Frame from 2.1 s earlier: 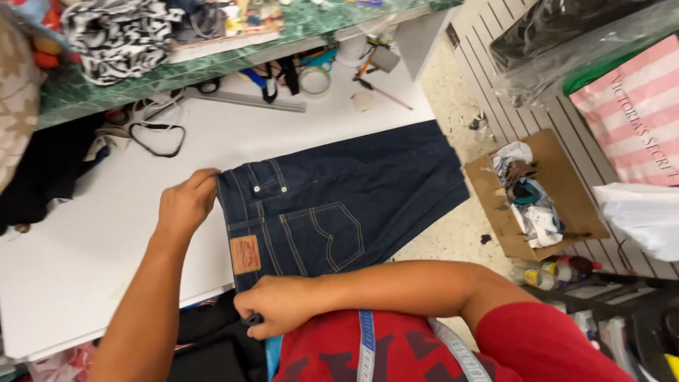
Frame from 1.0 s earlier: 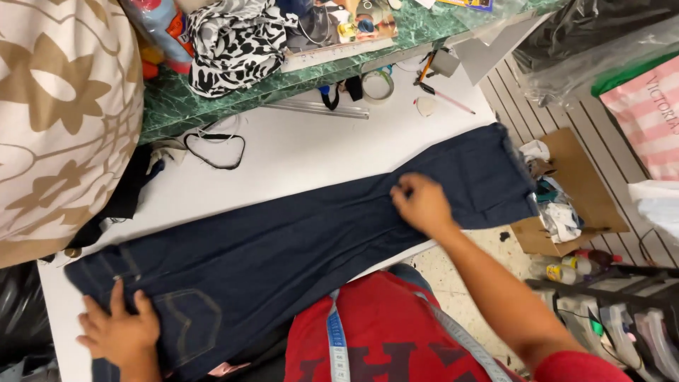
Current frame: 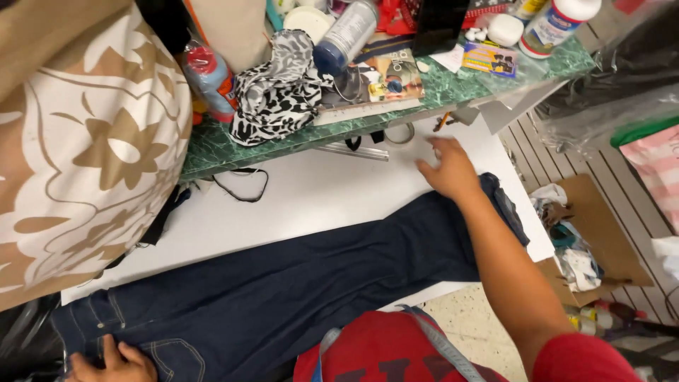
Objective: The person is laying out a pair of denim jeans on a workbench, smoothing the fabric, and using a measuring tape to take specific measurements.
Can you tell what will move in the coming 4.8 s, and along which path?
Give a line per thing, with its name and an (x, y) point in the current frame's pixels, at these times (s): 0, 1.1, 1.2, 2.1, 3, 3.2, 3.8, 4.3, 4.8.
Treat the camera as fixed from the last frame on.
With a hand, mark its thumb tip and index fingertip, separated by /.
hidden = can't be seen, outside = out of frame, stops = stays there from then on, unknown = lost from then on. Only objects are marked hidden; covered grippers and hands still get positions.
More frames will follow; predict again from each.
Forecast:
dark blue denim jeans: (281, 292) (292, 272) (279, 283) (265, 280) (267, 288) (269, 293) (264, 295) (264, 278) (269, 292)
left hand: (121, 344)/(107, 339) (235, 321)/(228, 332) (220, 329)/(212, 337) (232, 299)/(215, 273) (316, 318)/(311, 280) (314, 323)/(311, 284) (302, 273)/(301, 247) (307, 256)/(291, 226) (325, 330)/(333, 302)
right hand: (419, 162)/(426, 137) (383, 339)/(369, 331) (425, 253)/(423, 250) (523, 221)/(522, 232) (505, 193)/(514, 192) (525, 192)/(530, 195) (507, 217)/(519, 221) (504, 211)/(513, 220) (507, 213)/(514, 214)

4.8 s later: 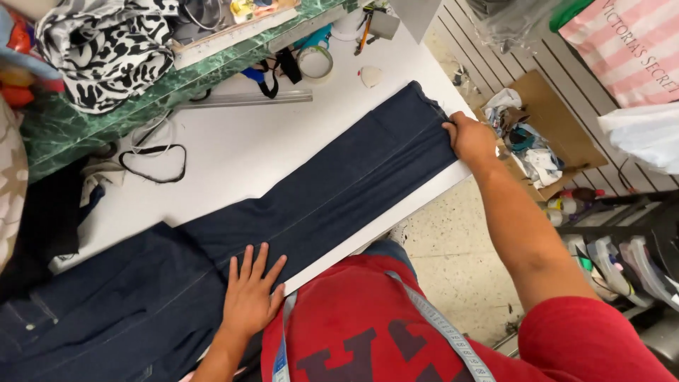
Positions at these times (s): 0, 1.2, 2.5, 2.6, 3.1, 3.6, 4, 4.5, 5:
dark blue denim jeans: (217, 265) (241, 249) stops
left hand: (284, 285)/(285, 257) (346, 227)/(331, 201) (407, 157)/(391, 132) (408, 155)/(393, 130) (422, 149)/(421, 120) (434, 143)/(422, 119) (333, 197)/(328, 182) (289, 200)/(265, 180) (275, 212)/(248, 190)
right hand: (445, 122)/(454, 121) (433, 147)/(447, 117) (446, 78)/(457, 79) (449, 85)/(445, 74) (430, 112)/(411, 108) (443, 106)/(431, 85) (429, 129)/(426, 98) (426, 128)/(427, 95) (403, 128)/(417, 96)

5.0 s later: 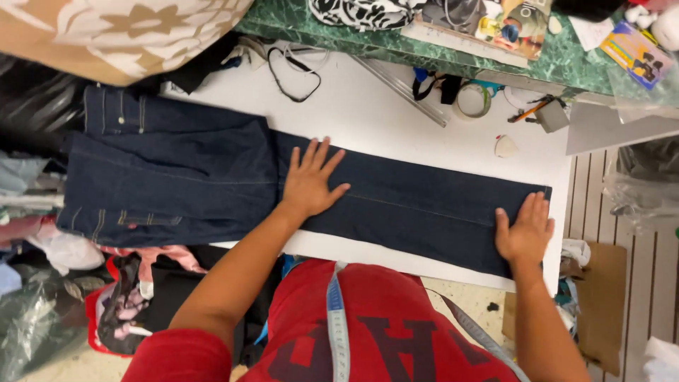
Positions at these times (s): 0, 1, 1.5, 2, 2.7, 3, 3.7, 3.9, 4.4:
left hand: (348, 187)/(342, 153) (333, 186)/(335, 157) (336, 189)/(338, 159) (336, 191)/(336, 158) (369, 198)/(370, 166) (379, 200)/(373, 161) stops
right hand: (498, 211)/(531, 195) (538, 211)/(545, 224) (535, 234)/(543, 245) (542, 229)/(550, 241) (491, 210)/(528, 201) (469, 203)/(492, 179) (522, 192)/(538, 176) (526, 205)/(537, 183) (527, 230)/(544, 211)

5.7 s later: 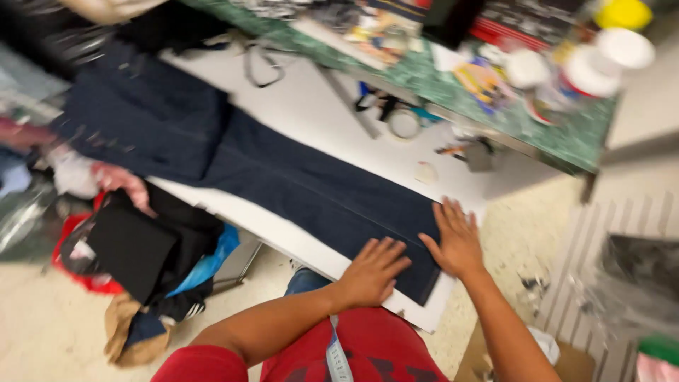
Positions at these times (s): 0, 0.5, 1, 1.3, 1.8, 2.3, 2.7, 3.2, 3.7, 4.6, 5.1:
dark blue denim jeans: (233, 154) (233, 154) (250, 160) (225, 150) (239, 158) (248, 168) (248, 153) (252, 165) (255, 177) (259, 174) (259, 181)
left hand: (392, 284)/(410, 260) (184, 162)/(183, 155) (90, 102)/(88, 104) (218, 180)/(231, 178) (209, 160)/(211, 145) (327, 225)/(334, 216) (411, 252)/(413, 244) (426, 274)/(415, 289) (421, 299)/(417, 303) (425, 298)/(424, 283) (411, 307)/(406, 289)
right hand: (420, 235)/(434, 205) (405, 217)/(421, 200) (309, 208)/(315, 200) (312, 165)/(310, 133) (461, 246)/(446, 194) (436, 241)/(453, 233) (437, 247)/(429, 233) (445, 183)/(458, 182) (452, 194)/(451, 186) (462, 203)/(437, 195) (477, 227)/(447, 225)

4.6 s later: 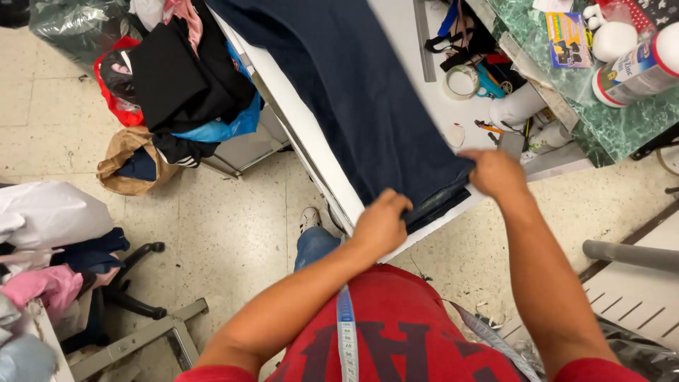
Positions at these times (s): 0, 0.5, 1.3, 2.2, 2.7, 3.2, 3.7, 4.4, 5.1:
dark blue denim jeans: (318, 37) (317, 39) (324, 48) (325, 57) (330, 58) (307, 37) (317, 37) (284, 11) outside
left hand: (400, 223)/(408, 210) (382, 229)/(386, 215) (381, 248)/(379, 239) (381, 253)/(396, 251) (389, 255)/(387, 252) (410, 263)/(417, 251) (364, 192)/(371, 192) outside/(217, 14) outside
right hand: (480, 171)/(461, 154) (482, 192)/(455, 179) (456, 208)/(458, 207) (461, 198)/(473, 203) (466, 212)/(484, 207) (463, 210)/(496, 204) (397, 222)/(416, 194) (399, 206)/(430, 189) (443, 193)/(465, 193)

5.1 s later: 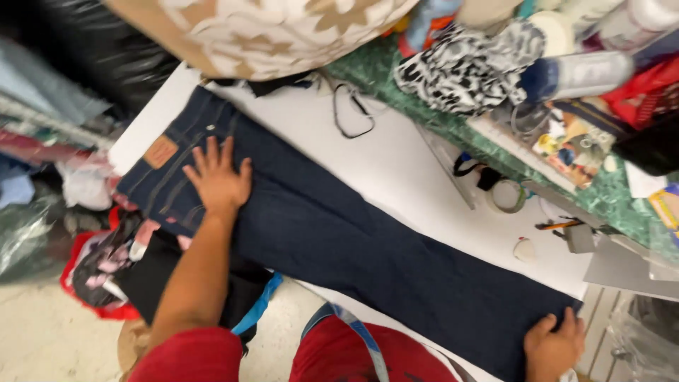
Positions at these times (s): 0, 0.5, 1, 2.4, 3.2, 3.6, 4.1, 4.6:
dark blue denim jeans: (334, 236) (330, 221) (342, 234) (346, 225) (327, 225) (316, 231) (308, 238) (303, 235)
left hand: (248, 161)/(228, 139) (217, 149)/(195, 116) (306, 207)/(309, 184) (307, 209)/(309, 184) (289, 212)/(284, 190) (270, 225)/(263, 217) (287, 270)/(293, 273) (312, 197)/(311, 181)
right hand: (550, 318)/(571, 309) (524, 301)/(541, 296) (515, 348)/(518, 358) (518, 317)/(524, 325) (523, 284)/(534, 280) (526, 286)/(527, 303) (538, 268)/(536, 296) (539, 281)/(536, 295)

